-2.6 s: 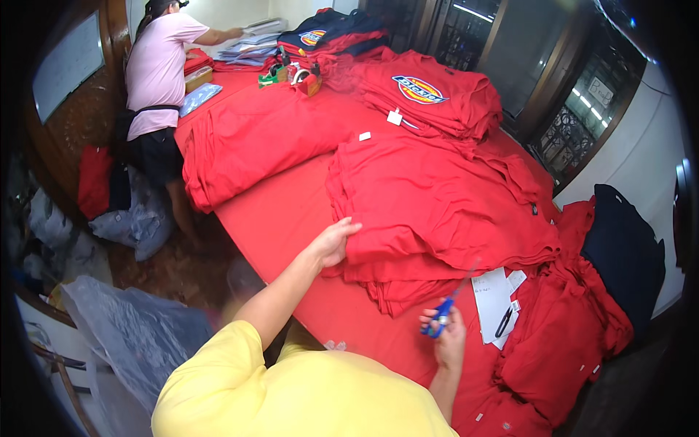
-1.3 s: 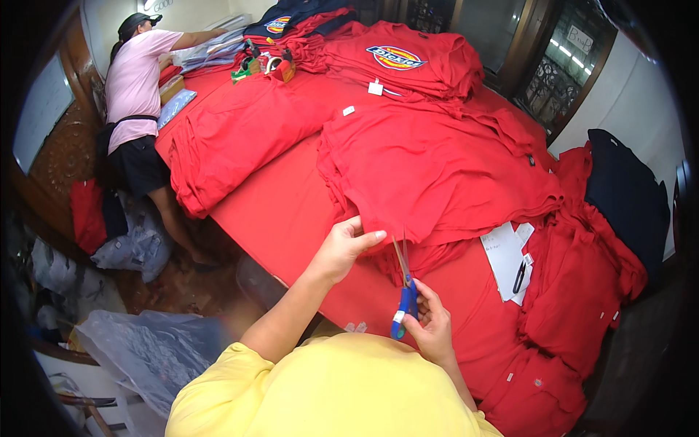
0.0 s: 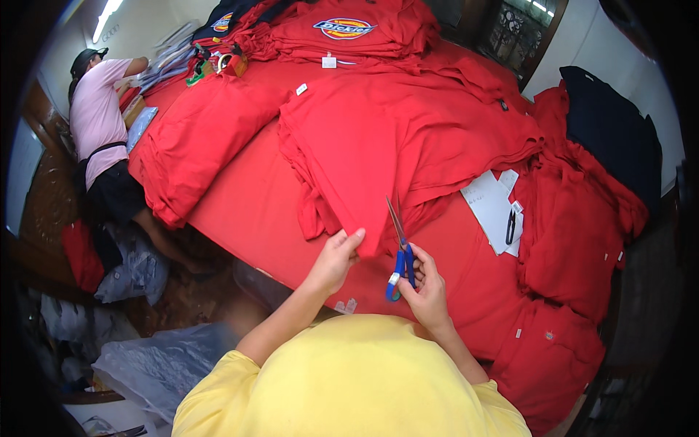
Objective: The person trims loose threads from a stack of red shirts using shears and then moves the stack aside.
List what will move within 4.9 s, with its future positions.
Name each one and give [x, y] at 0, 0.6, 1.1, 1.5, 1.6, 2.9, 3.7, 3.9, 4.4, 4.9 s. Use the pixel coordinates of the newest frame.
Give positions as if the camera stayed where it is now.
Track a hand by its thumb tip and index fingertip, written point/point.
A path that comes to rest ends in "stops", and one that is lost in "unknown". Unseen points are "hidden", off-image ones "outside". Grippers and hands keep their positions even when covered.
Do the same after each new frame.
blue-handled shears: [402, 250] [389, 241] [434, 72] [491, 168] [489, 170] [455, 215] [419, 244] [414, 254] [402, 267] [398, 259]
red shirt: [399, 147] [397, 139] [408, 111] [441, 118] stops
red shirt: hidden hidden [371, 187] [363, 163] [360, 163] [361, 162] [358, 162] [356, 160] [371, 160] [371, 157]
left hand: [360, 232]/[367, 227] [370, 243]/[377, 249] [321, 207]/[301, 195] [344, 195]/[318, 179] [342, 203]/[317, 184] [346, 231]/[343, 238] [346, 205]/[361, 203] [366, 212]/[352, 186] [358, 203]/[362, 192] [364, 212]/[367, 198]
right hand: [398, 279]/[411, 245] [386, 270]/[392, 236] [435, 65]/[432, 64] [485, 169]/[495, 163] [477, 178]/[488, 169] [448, 239]/[456, 215] [413, 274]/[420, 240] [405, 284]/[416, 248] [405, 298]/[415, 263] [401, 287]/[406, 254]

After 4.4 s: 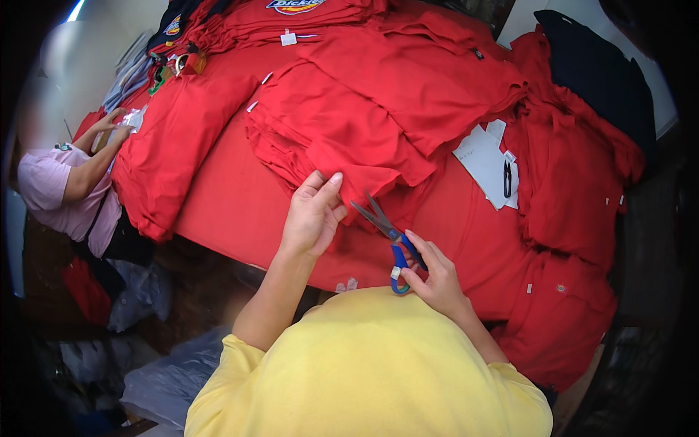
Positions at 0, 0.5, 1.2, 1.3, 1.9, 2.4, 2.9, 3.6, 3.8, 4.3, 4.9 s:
blue-handled shears: [395, 239] [391, 231] [408, 228] [415, 226] [446, 17] [427, 181] [401, 201] [344, 140] [525, 60] [439, 181] [397, 203]
red shirt: [344, 131] [343, 128] [350, 146] [344, 140] [374, 67] [404, 78] [404, 78] [404, 78] hidden hidden hidden
red shirt: hidden hidden hidden hidden [350, 158] [341, 134] [336, 138] [330, 126] [404, 69] [409, 78] [409, 78]
left hand: [336, 180]/[339, 167] [344, 188]/[345, 172] [281, 117]/[287, 109] [259, 110]/[260, 100] [267, 150]/[264, 151] [329, 149]/[320, 160] [263, 127]/[268, 140] [312, 196]/[311, 193] [312, 194]/[312, 192] [319, 151]/[308, 158] [302, 166]/[292, 163]
right hand: [405, 270]/[409, 232] [399, 260]/[398, 224] [414, 253]/[412, 222] [425, 250]/[419, 220] [448, 11]/[445, 16] [420, 201]/[430, 173] [403, 232]/[407, 196] [354, 141]/[339, 118] [505, 48]/[511, 44] [427, 203]/[437, 180] [396, 229]/[397, 201]

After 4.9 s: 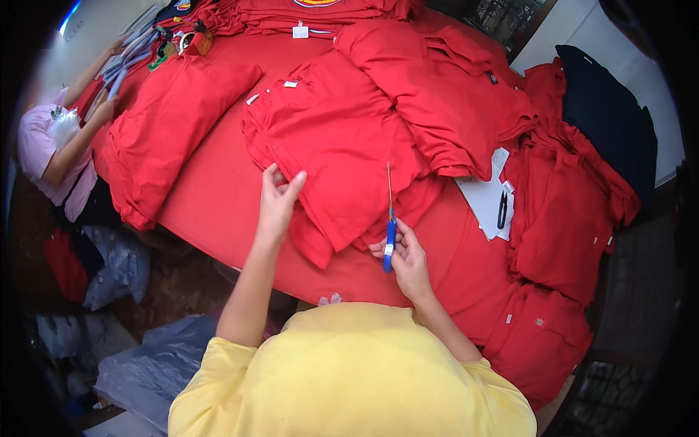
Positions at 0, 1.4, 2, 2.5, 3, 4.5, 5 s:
blue-handled shears: [391, 222] [361, 237] [409, 216] [358, 227] [363, 219] [365, 228] [368, 226]
red shirt: [339, 153] [345, 138] [338, 130] [343, 127] [343, 127] [345, 135] [345, 135]
left hand: [299, 172]/[287, 166] [328, 190]/[326, 157] [310, 145]/[317, 134] [321, 178]/[312, 143] [335, 180]/[325, 152] [339, 196]/[343, 175] [348, 214]/[348, 181]
right hand: [387, 249]/[391, 220] [365, 271]/[375, 232] [402, 246]/[412, 214] [361, 260]/[374, 224] [366, 253]/[381, 216] [371, 261]/[379, 226] [376, 260]/[381, 224]

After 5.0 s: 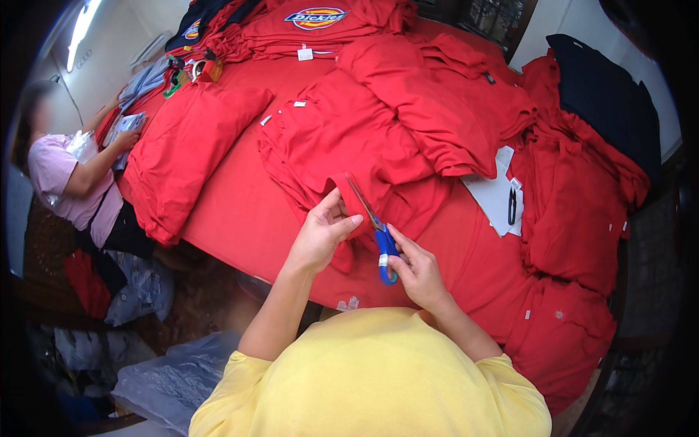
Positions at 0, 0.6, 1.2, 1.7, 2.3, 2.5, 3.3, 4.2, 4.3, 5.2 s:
blue-handled shears: [379, 228] [381, 232] [378, 230] [376, 232] [378, 237] [383, 236] [381, 238] [376, 243] [377, 243] [387, 208]
left hand: [359, 217]/[357, 187] [361, 220]/[360, 189] [356, 216]/[355, 187] [344, 203]/[346, 187] [338, 200]/[344, 191] [336, 203]/[340, 193] [338, 202]/[338, 187] [342, 204]/[340, 190] [342, 205]/[340, 190] [351, 209]/[346, 187]
right hand: [388, 260]/[391, 226] [390, 263]/[394, 228] [388, 262]/[391, 228] [392, 262]/[383, 236] [387, 270]/[395, 232] [389, 268]/[398, 232] [393, 269]/[397, 235] [390, 270]/[388, 240] [390, 271]/[386, 242] [377, 240]/[390, 205]

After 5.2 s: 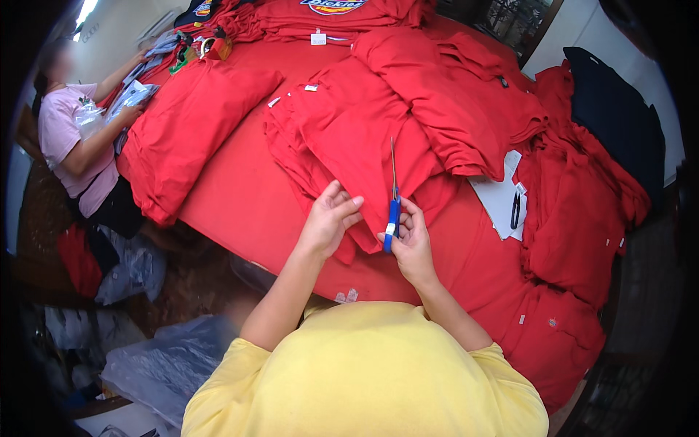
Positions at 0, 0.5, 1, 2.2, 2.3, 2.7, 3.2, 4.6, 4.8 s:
blue-handled shears: [394, 201] [394, 205] [399, 205] [417, 219] [407, 220] [342, 99] [330, 101] [424, 238] [463, 258]
left hand: [359, 200]/[354, 176] [348, 185]/[354, 176] [348, 175]/[353, 171] [291, 95]/[297, 95] [294, 92]/[298, 91] [304, 80]/[307, 71] [307, 84]/[310, 75] [284, 104]/[279, 100] [321, 194]/[327, 200]
right hand: [382, 234]/[398, 199] [386, 236]/[397, 206] [388, 239]/[401, 205] [424, 253]/[424, 222] [423, 249]/[421, 220] [349, 133]/[357, 105] [340, 129]/[346, 99] [413, 259]/[432, 238] [465, 278]/[474, 264]

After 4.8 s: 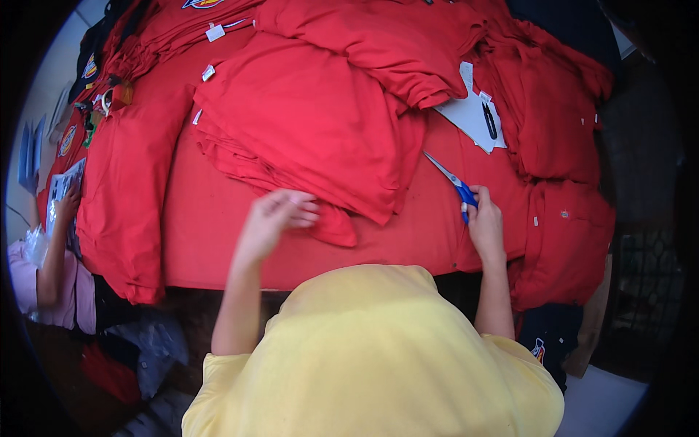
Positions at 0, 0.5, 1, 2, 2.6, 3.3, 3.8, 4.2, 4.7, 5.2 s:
red shirt: [309, 118] [304, 120] [297, 123] [299, 124] [298, 122] [313, 110] [310, 102] [300, 108] [303, 105] [287, 99]
left hand: [290, 189]/[299, 191] [326, 180]/[327, 197] [317, 192]/[321, 190] [307, 182]/[330, 177] [314, 186]/[326, 182] [319, 168]/[310, 156] [313, 142]/[307, 157] [261, 120]/[264, 100] [278, 146]/[261, 139] [298, 133]/[297, 125]
right hand: [468, 204]/[471, 187] [362, 187]/[360, 179] [354, 202]/[361, 194] [371, 220]/[371, 215] [374, 222]/[368, 216] [396, 170]/[391, 161] [398, 155]/[395, 145] [333, 175]/[330, 168] stops

